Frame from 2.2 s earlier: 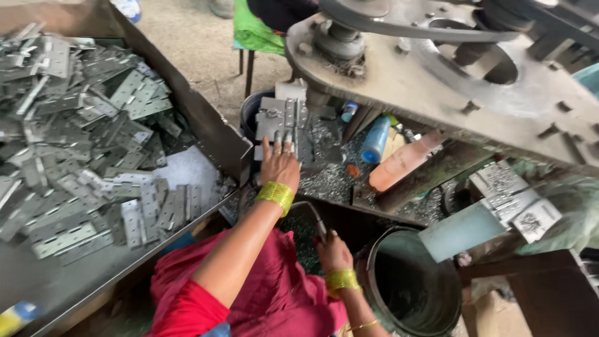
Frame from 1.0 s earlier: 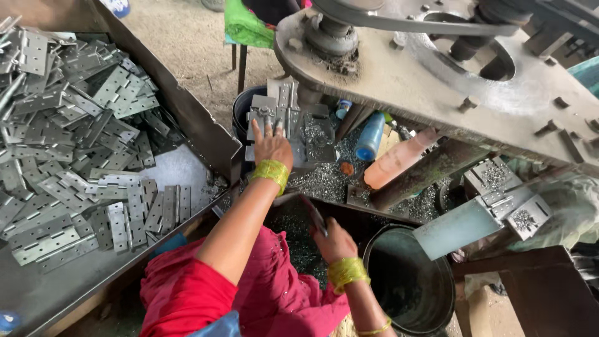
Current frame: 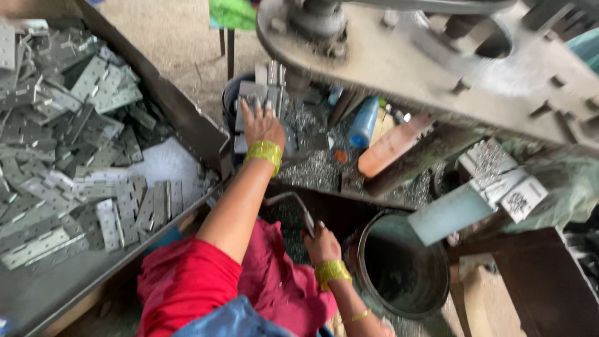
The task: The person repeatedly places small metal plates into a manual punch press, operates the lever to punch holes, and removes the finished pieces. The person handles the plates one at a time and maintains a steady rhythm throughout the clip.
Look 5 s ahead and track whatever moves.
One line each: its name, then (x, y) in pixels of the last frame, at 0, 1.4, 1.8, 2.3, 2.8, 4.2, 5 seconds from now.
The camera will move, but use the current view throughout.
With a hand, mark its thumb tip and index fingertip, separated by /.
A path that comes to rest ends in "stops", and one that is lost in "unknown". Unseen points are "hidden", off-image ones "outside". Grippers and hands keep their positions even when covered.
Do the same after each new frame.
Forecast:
bent metal press lever: (301, 205) (317, 182) (317, 178) (321, 189) (324, 186) (322, 206) (323, 200)
steel hinge plate: (274, 82) (296, 83) (296, 83) (296, 83) (296, 83) hidden hidden
steel hinge plate: hidden (305, 153) (297, 127) (291, 136) (298, 137) (302, 136) (299, 128)
left hand: (277, 131)/(273, 123) (288, 162)/(291, 155) (311, 134)/(307, 133) (307, 161)/(292, 148) (304, 151)/(293, 140) (303, 152)/(295, 148) (300, 146)/(293, 143)
right hand: (302, 231)/(313, 232) (326, 189)/(335, 185) (323, 180)/(329, 178) (325, 201)/(336, 191) (330, 199)/(340, 188) (325, 234)/(335, 229) (327, 224)/(337, 223)

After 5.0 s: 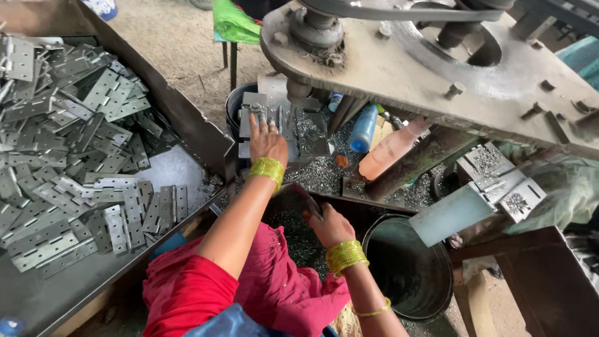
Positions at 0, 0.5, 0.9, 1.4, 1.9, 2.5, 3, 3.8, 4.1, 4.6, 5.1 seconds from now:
bent metal press lever: (305, 196) (305, 201) (303, 205) (303, 204) (304, 200) (303, 201) (304, 202) (303, 210) (303, 202) (302, 204) (303, 210)
left hand: (279, 141)/(274, 139) (274, 143)/(270, 137) (275, 146)/(272, 142) (275, 145)/(272, 142) (275, 145)/(271, 141) (275, 144)/(270, 141) (276, 142)/(273, 128) (275, 148)/(268, 144) (274, 151)/(268, 149) (273, 147)/(269, 142) (276, 135)/(273, 126)
right hand: (308, 219)/(320, 218) (306, 221)/(320, 215) (306, 227)/(317, 225) (306, 231)/(317, 229) (307, 225)/(320, 218) (306, 226)/(320, 219) (307, 223)/(320, 218) (308, 231)/(314, 228) (308, 226)/(322, 218) (306, 228)/(319, 223) (306, 237)/(316, 234)

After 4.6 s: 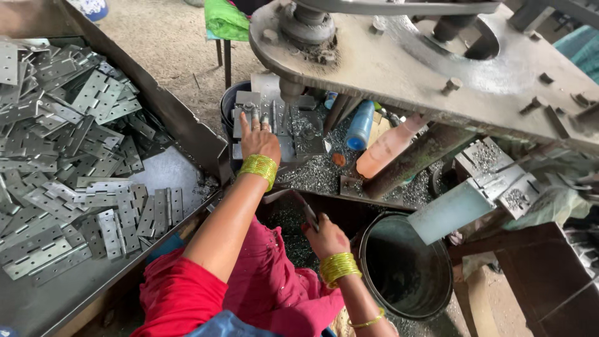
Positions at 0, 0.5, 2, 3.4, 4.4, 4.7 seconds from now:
bent metal press lever: (301, 201) (302, 207) (285, 166) (288, 166) (299, 191) (301, 199)
steel hinge plate: (112, 233) (112, 233) (116, 218) (250, 150) (275, 114) (273, 118)
left hand: (271, 144)/(267, 140) (274, 133)/(270, 124) (141, 199)/(131, 195) (244, 158)/(247, 147) (281, 149)/(271, 142) (280, 148)/(271, 140)
right hand: (306, 225)/(318, 220) (306, 234)/(316, 231) (308, 166)/(323, 162) (304, 174)/(315, 171) (305, 218)/(317, 205) (309, 225)/(318, 221)

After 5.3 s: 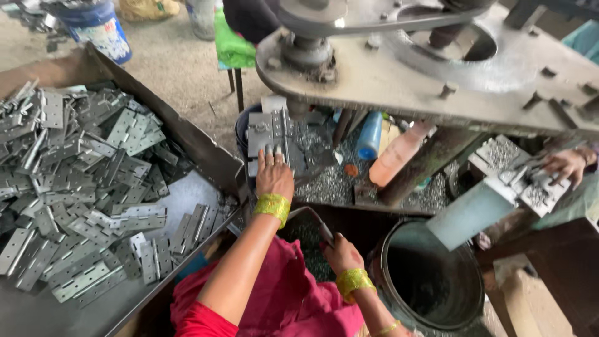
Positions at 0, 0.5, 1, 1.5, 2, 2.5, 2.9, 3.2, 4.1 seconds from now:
steel hinge plate: (282, 135) (282, 130) (281, 127) (281, 122) (279, 118) stops
left hand: (292, 167)/(281, 161) (290, 166)/(283, 164) (288, 159)/(280, 155) (284, 161)/(281, 158) (282, 158)/(279, 152) stops
right hand: (322, 240)/(333, 238) (324, 243)/(334, 239) (322, 230)/(335, 227) (323, 234)/(334, 231) (322, 238)/(334, 235) (322, 247)/(333, 243) (320, 226)/(333, 224) (323, 242)/(333, 236) (322, 232)/(335, 229)

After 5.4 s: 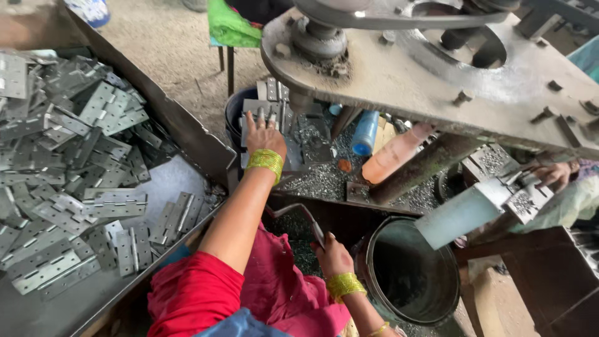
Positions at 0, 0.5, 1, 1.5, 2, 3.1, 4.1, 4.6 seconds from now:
bent metal press lever: (308, 214) (310, 212) (300, 187) (303, 190) (305, 191) (310, 201) stops
steel hinge plate: hidden hidden (303, 153) (285, 150) (279, 139) (282, 133) (280, 127) (281, 127)
left hand: (278, 139)/(276, 132) (277, 134)/(273, 130) (285, 155)/(287, 146) (285, 165)/(275, 161) (289, 162)/(278, 164) (284, 152)/(277, 152) (280, 148)/(274, 144) (278, 150)/(272, 144)
right hand: (315, 244)/(325, 241) (319, 243)/(328, 234) (314, 193)/(322, 188) (312, 197)/(320, 190) (308, 209)/(319, 195) (318, 225)/(329, 223) stops

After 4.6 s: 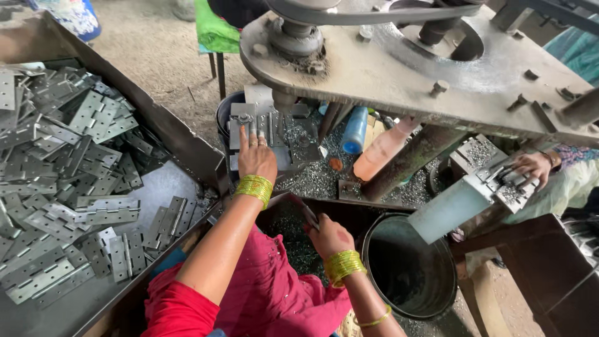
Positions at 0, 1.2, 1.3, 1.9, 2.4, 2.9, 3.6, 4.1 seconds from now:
bent metal press lever: (300, 204) (299, 203) (300, 211) (300, 209) (304, 199) (281, 177) (278, 181) (295, 188)
steel hinge plate: (175, 219) (175, 219) (175, 219) (175, 219) (175, 219) (175, 219) (151, 212) (268, 150)
left hand: (267, 152)/(262, 146) (265, 144)/(260, 139) (269, 143)/(262, 138) (270, 141)/(264, 135) (256, 185)/(257, 167) (163, 225)/(154, 207) (147, 217)/(145, 212) (282, 163)/(283, 152)
right hand: (308, 227)/(319, 225) (309, 230)/(320, 229) (308, 238)/(316, 232) (307, 235)/(319, 234) (322, 229)/(330, 226) (308, 171)/(312, 168) (300, 190)/(305, 189) (300, 199)/(306, 197)

